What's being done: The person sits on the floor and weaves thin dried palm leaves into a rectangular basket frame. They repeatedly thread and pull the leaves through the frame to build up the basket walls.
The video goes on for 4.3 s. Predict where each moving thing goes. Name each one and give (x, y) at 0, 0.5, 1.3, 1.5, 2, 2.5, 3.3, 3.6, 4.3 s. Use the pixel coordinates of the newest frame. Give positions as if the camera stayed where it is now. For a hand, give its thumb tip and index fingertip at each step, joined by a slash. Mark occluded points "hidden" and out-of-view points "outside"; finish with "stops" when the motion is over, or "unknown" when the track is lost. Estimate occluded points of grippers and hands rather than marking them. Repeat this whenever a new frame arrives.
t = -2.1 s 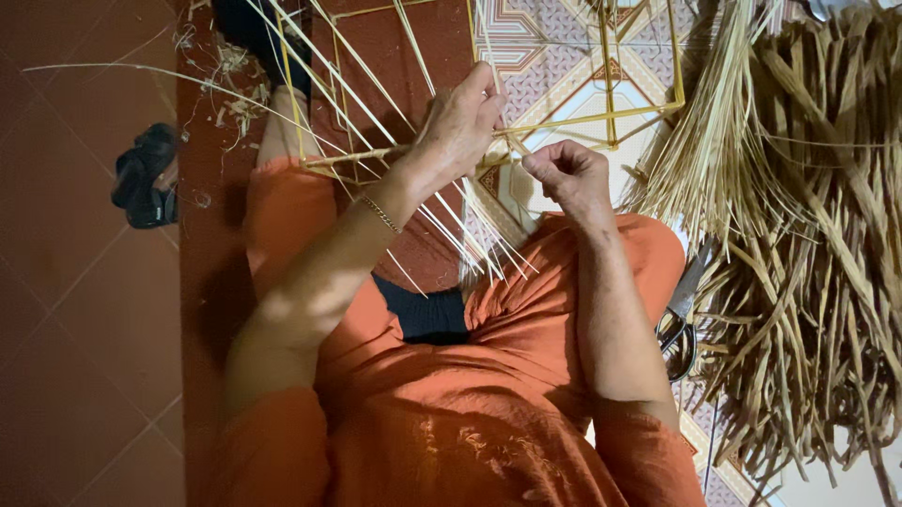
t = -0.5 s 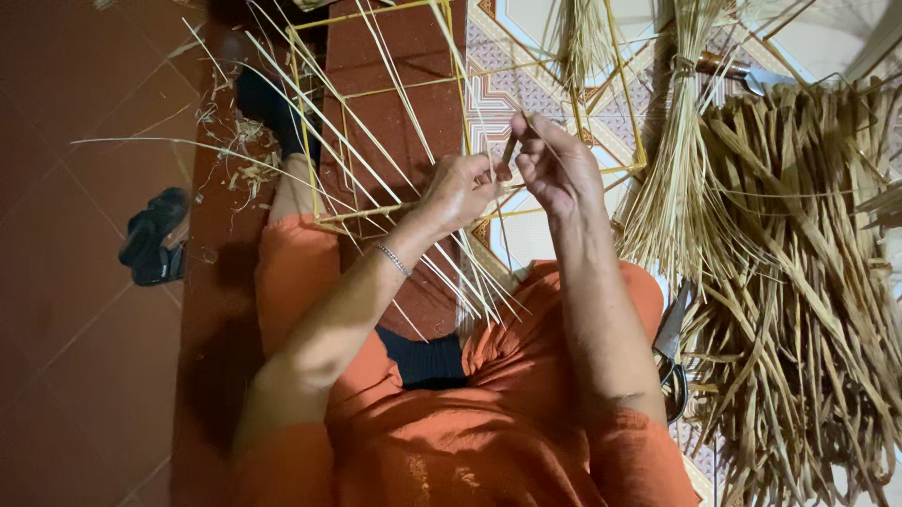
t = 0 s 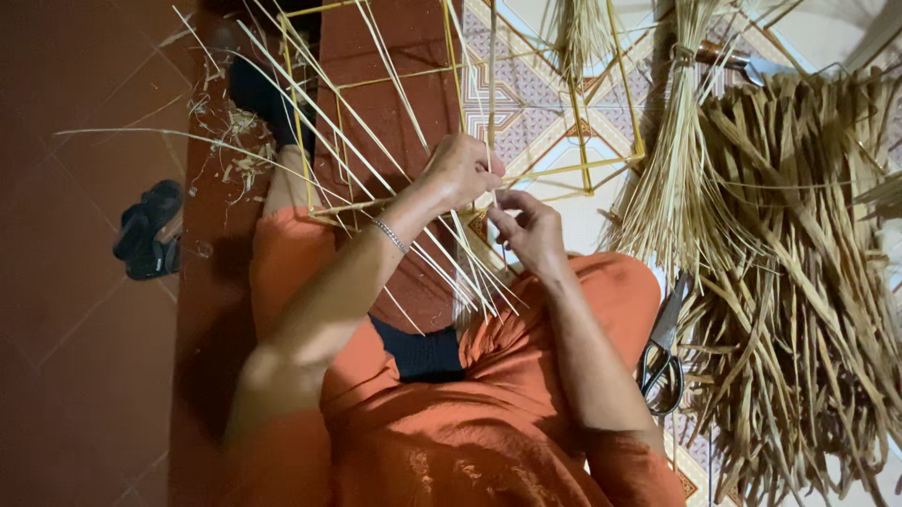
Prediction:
flat dried binding leaf strip: (499, 211) (500, 206) (490, 201) (501, 208) (506, 201) (519, 177) (514, 199) (535, 182) (529, 193)
left hand: (494, 183)/(495, 176) (496, 184)/(495, 178) (489, 171)/(500, 176) (489, 186)/(503, 167) (491, 192)/(495, 174) (499, 191)/(493, 178) (499, 198)/(502, 193) (499, 195)/(500, 176) (504, 197)/(508, 192)
right hand: (497, 214)/(499, 208) (502, 206)/(511, 197) (485, 212)/(483, 217) (512, 206)/(507, 208) (504, 200)/(521, 206) (528, 166)/(550, 168) (513, 218)/(534, 201) (550, 186)/(560, 185) (543, 168)/(551, 170)

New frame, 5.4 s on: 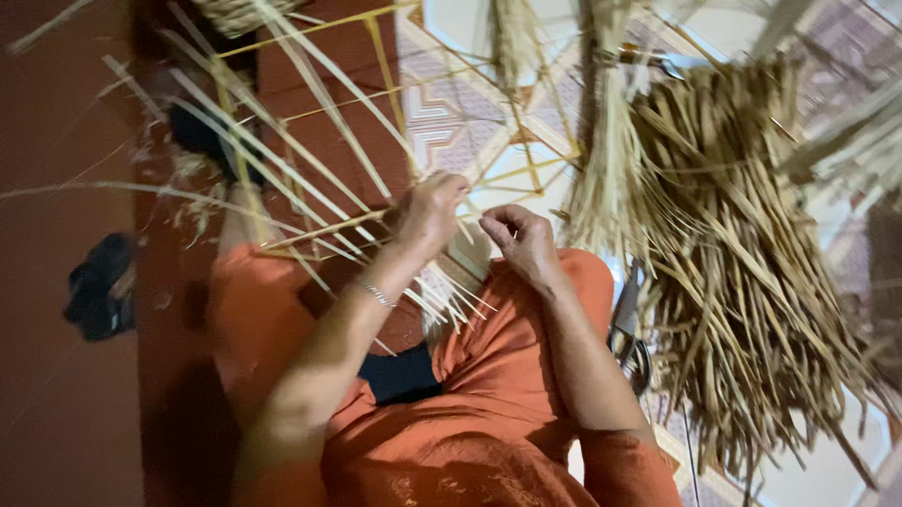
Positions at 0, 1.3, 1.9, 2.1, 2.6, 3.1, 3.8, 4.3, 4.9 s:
flat dried binding leaf strip: (476, 214) (486, 232) (490, 230) (488, 224) (482, 223) (478, 211) (480, 209) (484, 209) (526, 199)
long pale palm leaf rib: hidden (570, 242) (465, 205) (462, 176) (455, 157) (355, 80) (448, 136) (443, 138) (443, 141)
left hand: (457, 193)/(468, 183) (459, 189)/(466, 182) (463, 174)/(467, 206) (457, 173)/(471, 194) (467, 199)/(458, 213) (369, 90)/(374, 77) (456, 167)/(451, 171) (461, 171)/(457, 179) (458, 178)/(459, 173)
right hand: (485, 223)/(490, 218) (551, 309)/(550, 301) (448, 313)/(441, 293) (464, 278)/(452, 264) (488, 236)/(491, 223) (491, 227)/(497, 232) (492, 224)/(498, 231) (505, 221)/(510, 240) (537, 193)/(525, 205)

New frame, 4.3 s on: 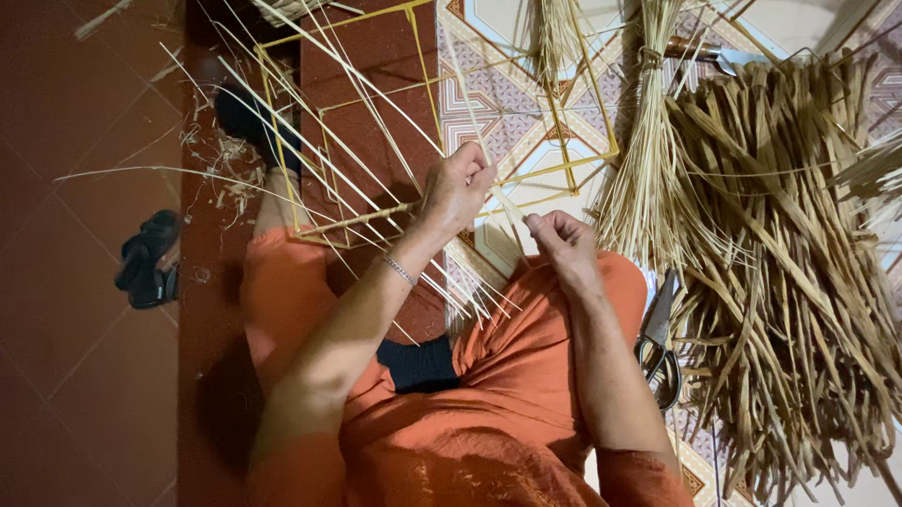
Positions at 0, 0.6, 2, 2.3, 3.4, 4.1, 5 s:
flat dried binding leaf strip: (514, 207) (559, 199) (501, 218) (503, 217) (489, 211) (521, 188) (518, 193)
left hand: (493, 168)/(489, 175) (490, 174)/(491, 169) (502, 183)/(502, 174) (502, 181)/(501, 178) (497, 171)/(507, 157) (495, 189)/(502, 165) (496, 190)/(503, 191)
right hand: (535, 220)/(538, 240) (571, 194)/(557, 205) (509, 203)/(513, 203) (509, 201)/(516, 199) (490, 220)/(491, 225) (525, 187)/(540, 192) (519, 195)/(532, 182)

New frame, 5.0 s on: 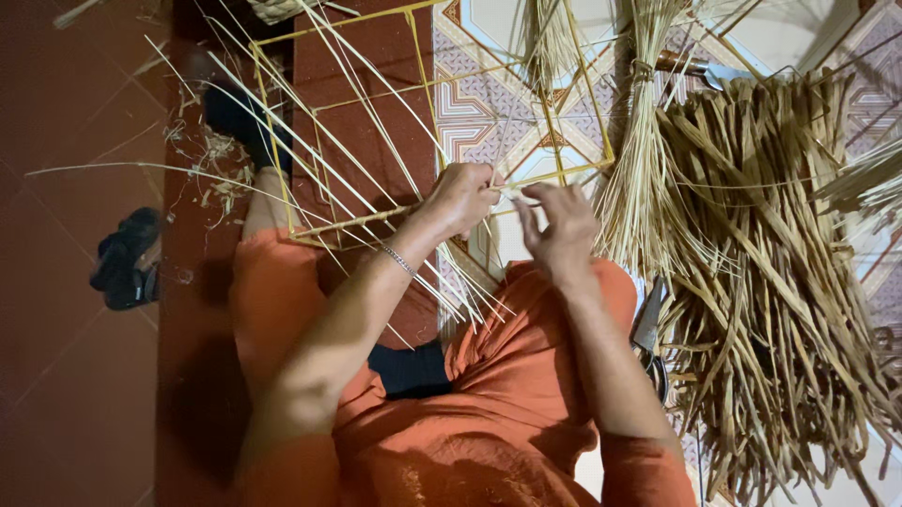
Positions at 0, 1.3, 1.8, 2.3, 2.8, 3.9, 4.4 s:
yellow rectangular basket frame: (431, 117) (431, 119) (422, 127) (419, 128) (418, 133) (422, 134) (429, 139)
flat dried binding leaf strip: (516, 196) (512, 194) (520, 208) (523, 202) (520, 204) (524, 206) (533, 211)
thin pale palm leaf strands: hidden hidden hidden hidden (625, 209) (533, 276) (460, 325)
left hand: (493, 192)/(499, 193) (493, 195)/(491, 155) (487, 190)/(507, 173) (489, 192)/(507, 178) (491, 190)/(507, 176) (494, 191)/(509, 191) (527, 200)/(506, 216)
right hand: (516, 198)/(529, 186) (514, 202)/(522, 201) (540, 213)/(545, 210) (631, 227)/(630, 229) (623, 217)/(628, 220) (465, 379)/(476, 376) (433, 377)/(443, 369)

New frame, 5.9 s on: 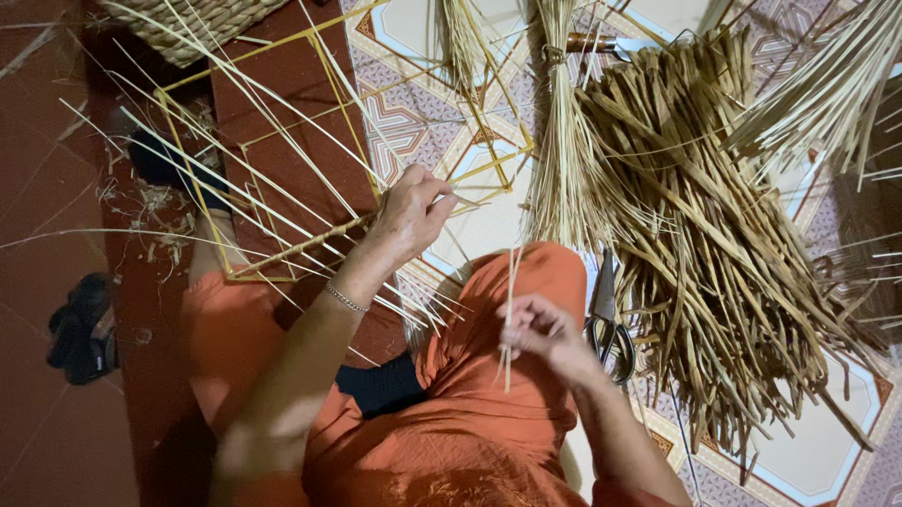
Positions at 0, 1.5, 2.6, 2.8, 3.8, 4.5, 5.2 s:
yellow rectangular basket frame: (350, 146) (352, 146) (352, 145) (351, 144) (359, 146) (359, 146) (363, 128)
flat dried binding leaf strip: (467, 201) (465, 196) (459, 191) stops
long pale palm leaf rib: (386, 146) (376, 158) (370, 155) (370, 155) (375, 120) stops
thin pale palm leaf strands: (516, 253) (446, 195) (441, 198) (441, 198) (437, 198) (419, 118) (440, 142)
left hand: (453, 197)/(447, 194) (445, 179)/(438, 184) (441, 171)/(436, 177) (442, 171)/(436, 178) (431, 160)/(428, 161) (424, 95)/(425, 103) (443, 165)/(445, 163)
right hand: (506, 335)/(500, 318) (458, 227)/(451, 222) (451, 236)/(451, 239) (450, 238)/(450, 241) (466, 192)/(468, 194) (466, 199)/(470, 201) (465, 196)/(460, 188)

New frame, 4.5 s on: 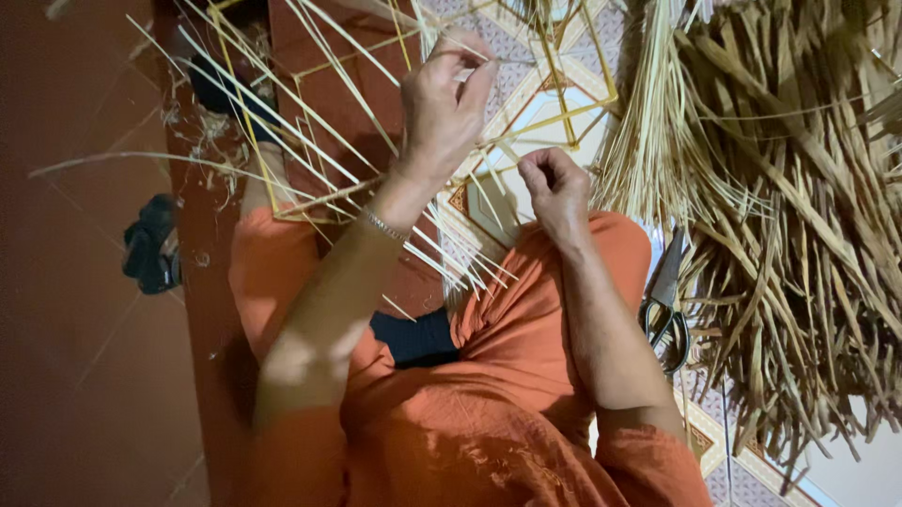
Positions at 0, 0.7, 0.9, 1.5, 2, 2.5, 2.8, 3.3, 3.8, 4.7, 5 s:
flat dried binding leaf strip: (509, 152) (514, 150) (508, 163) (512, 149) (509, 157) (529, 147) (525, 124) (512, 156) (511, 160) (518, 145) (522, 152)
thin pale palm leaf strands: (486, 68) (503, 99) (499, 99) (489, 91) (492, 108) (489, 112) (491, 118) stops
left hand: (496, 41)/(496, 50) (502, 125)/(505, 123) (507, 124)/(500, 128) (501, 102)/(503, 110) (497, 112)/(498, 124) (504, 122)/(495, 119) (507, 136)/(497, 125) (510, 136)/(514, 129) (512, 136)/(511, 133) (494, 147)/(514, 117) (505, 157)/(505, 132)
right hand: (522, 166)/(526, 168) (521, 162)/(517, 153) (515, 163)/(512, 174) (527, 157)/(527, 154) (521, 165)/(522, 174) (544, 153)/(532, 153) (544, 122)/(528, 120) (518, 165)/(517, 157) (516, 166)/(520, 160) (528, 166)/(534, 155) (536, 155)/(551, 158)

